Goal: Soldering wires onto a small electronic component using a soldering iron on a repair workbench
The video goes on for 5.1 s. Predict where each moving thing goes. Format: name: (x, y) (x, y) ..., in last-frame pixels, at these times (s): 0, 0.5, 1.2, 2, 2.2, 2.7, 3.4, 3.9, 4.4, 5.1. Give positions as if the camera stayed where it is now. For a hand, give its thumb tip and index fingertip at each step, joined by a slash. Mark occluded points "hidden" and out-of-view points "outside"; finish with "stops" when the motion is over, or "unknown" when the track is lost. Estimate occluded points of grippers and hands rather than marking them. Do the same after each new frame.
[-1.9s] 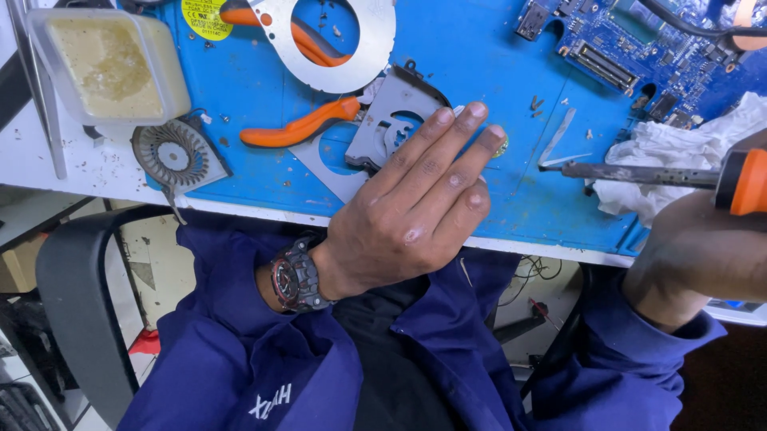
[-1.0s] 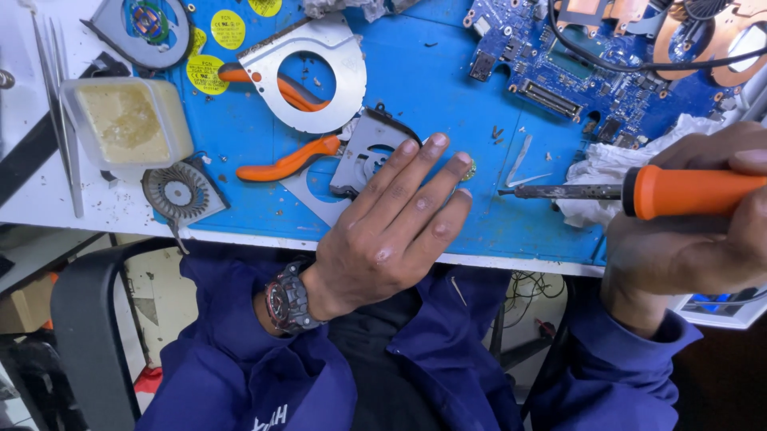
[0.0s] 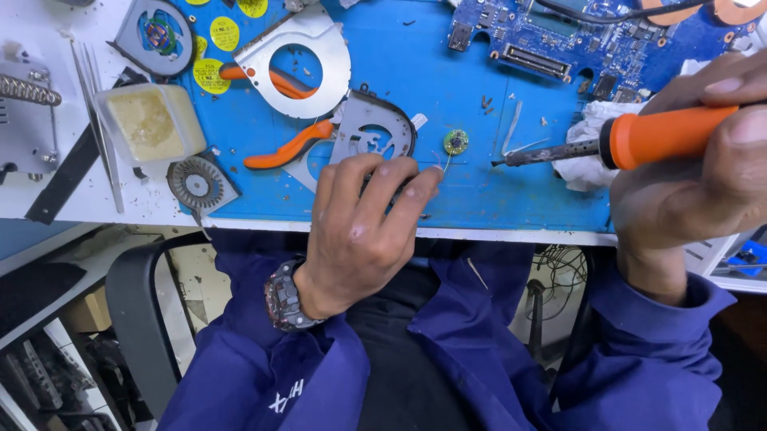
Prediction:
left hand: (427, 176)/(433, 170) (420, 169)/(435, 175) (407, 167)/(431, 174) (430, 170)/(444, 171) (428, 167)/(437, 174) (425, 166)/(436, 164) (430, 169)/(431, 176) (434, 168)/(438, 172) (443, 170)/(453, 195) (436, 178)/(441, 200)
right hand: (745, 123)/(706, 103) (737, 125)/(698, 105) (734, 126)/(697, 102) (735, 129)/(701, 114) (734, 128)/(700, 115) (730, 125)/(695, 109) (725, 124)/(695, 101) (724, 122)/(690, 98) (723, 124)/(688, 98) (729, 128)/(694, 103)

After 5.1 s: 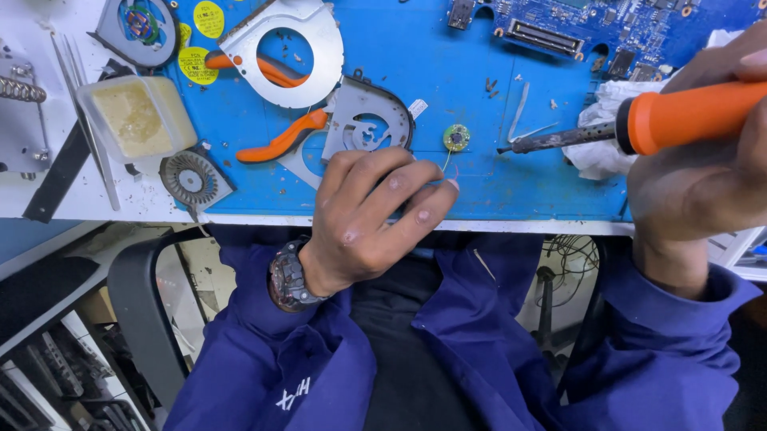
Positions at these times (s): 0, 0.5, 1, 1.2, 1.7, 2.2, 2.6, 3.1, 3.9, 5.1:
orange-handled soldering iron: (634, 126) (638, 128) (640, 123) (640, 124) (640, 125) (638, 125) (640, 124) (641, 125) (641, 125) (596, 143)
left hand: (436, 167)/(443, 191) (443, 165)/(444, 187) (453, 178)/(455, 182) (442, 170)/(446, 174) (447, 177)/(453, 170) (444, 179)/(447, 176) (444, 168)/(448, 161) (420, 149)/(436, 166) (432, 161)/(417, 164) (427, 154)/(424, 179)
right hand: (766, 104)/(725, 77) outside/(727, 92) outside/(733, 75) outside/(732, 81) outside/(718, 109) (759, 146)/(692, 119) (761, 156)/(690, 117) (751, 161)/(695, 117) (747, 164)/(688, 122) (722, 145)/(694, 100)

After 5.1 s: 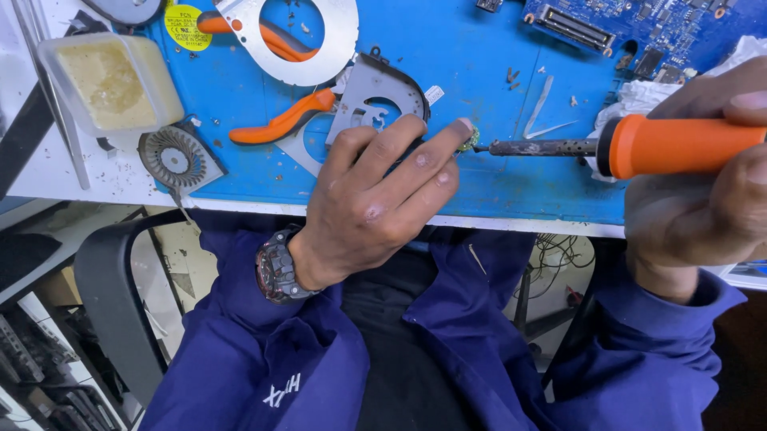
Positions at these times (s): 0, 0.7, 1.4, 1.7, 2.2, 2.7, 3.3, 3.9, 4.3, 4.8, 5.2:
orange-handled soldering iron: (617, 147) (617, 149) (616, 148) (616, 150) (622, 151) (655, 163) (614, 156) (597, 152) (596, 148) (594, 143) (594, 142)
left hand: (443, 148)/(435, 175) (445, 147)/(438, 174) (451, 154)/(442, 167) (451, 157)/(442, 175) (450, 153)/(444, 171) (459, 146)/(449, 169) stops
right hand: (755, 159)/(724, 109) (755, 160)/(716, 118) (757, 158)/(715, 119) (747, 154)/(716, 121) (755, 160)/(717, 134) (738, 176)/(707, 170) (746, 165)/(717, 119) (710, 180)/(700, 138) (714, 170)/(699, 156) (715, 165)/(693, 159) (725, 156)/(688, 145)

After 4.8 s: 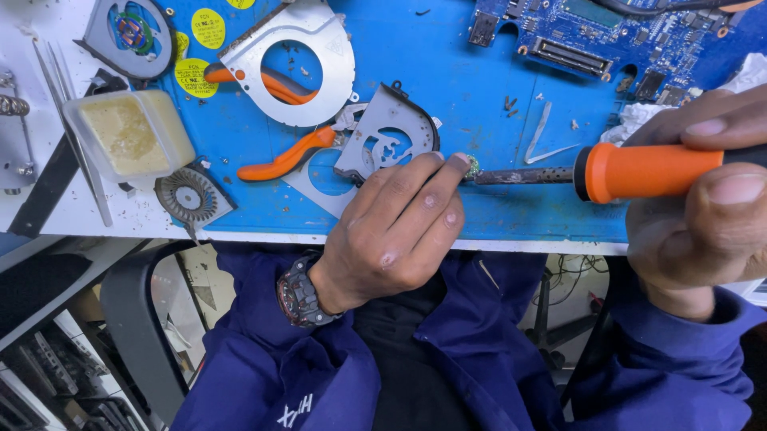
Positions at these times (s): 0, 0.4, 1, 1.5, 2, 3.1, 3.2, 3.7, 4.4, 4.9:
orange-handled soldering iron: (594, 174) (594, 173) (593, 175) (590, 178) (588, 185) (598, 179) (599, 178) (622, 180) (640, 196) (637, 193)
right hand: (720, 197)/(697, 191) (729, 190)/(691, 178) (716, 174)/(688, 144) (712, 180)/(689, 146) (687, 188)/(686, 152) (723, 179)/(703, 146) (724, 176)/(706, 145) (754, 182)/(721, 142) outside/(720, 152) outside/(729, 144)

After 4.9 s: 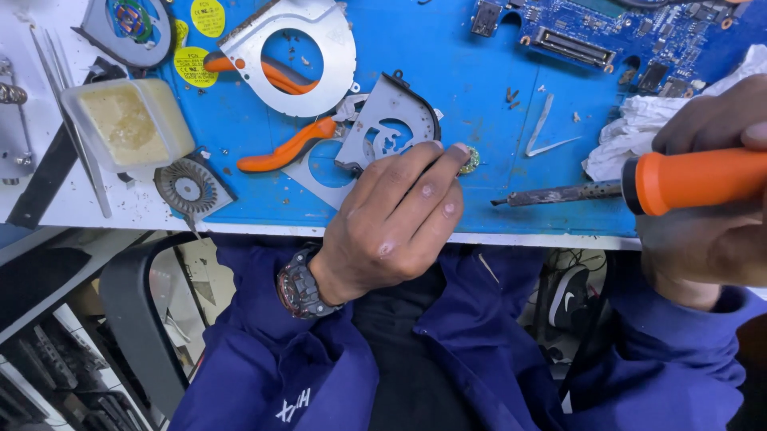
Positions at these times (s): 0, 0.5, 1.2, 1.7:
orange-handled soldering iron: (640, 186) (650, 178) (668, 183) (675, 186)
right hand: outside/(733, 136) outside/(718, 148) outside/(726, 179) outside/(757, 146)

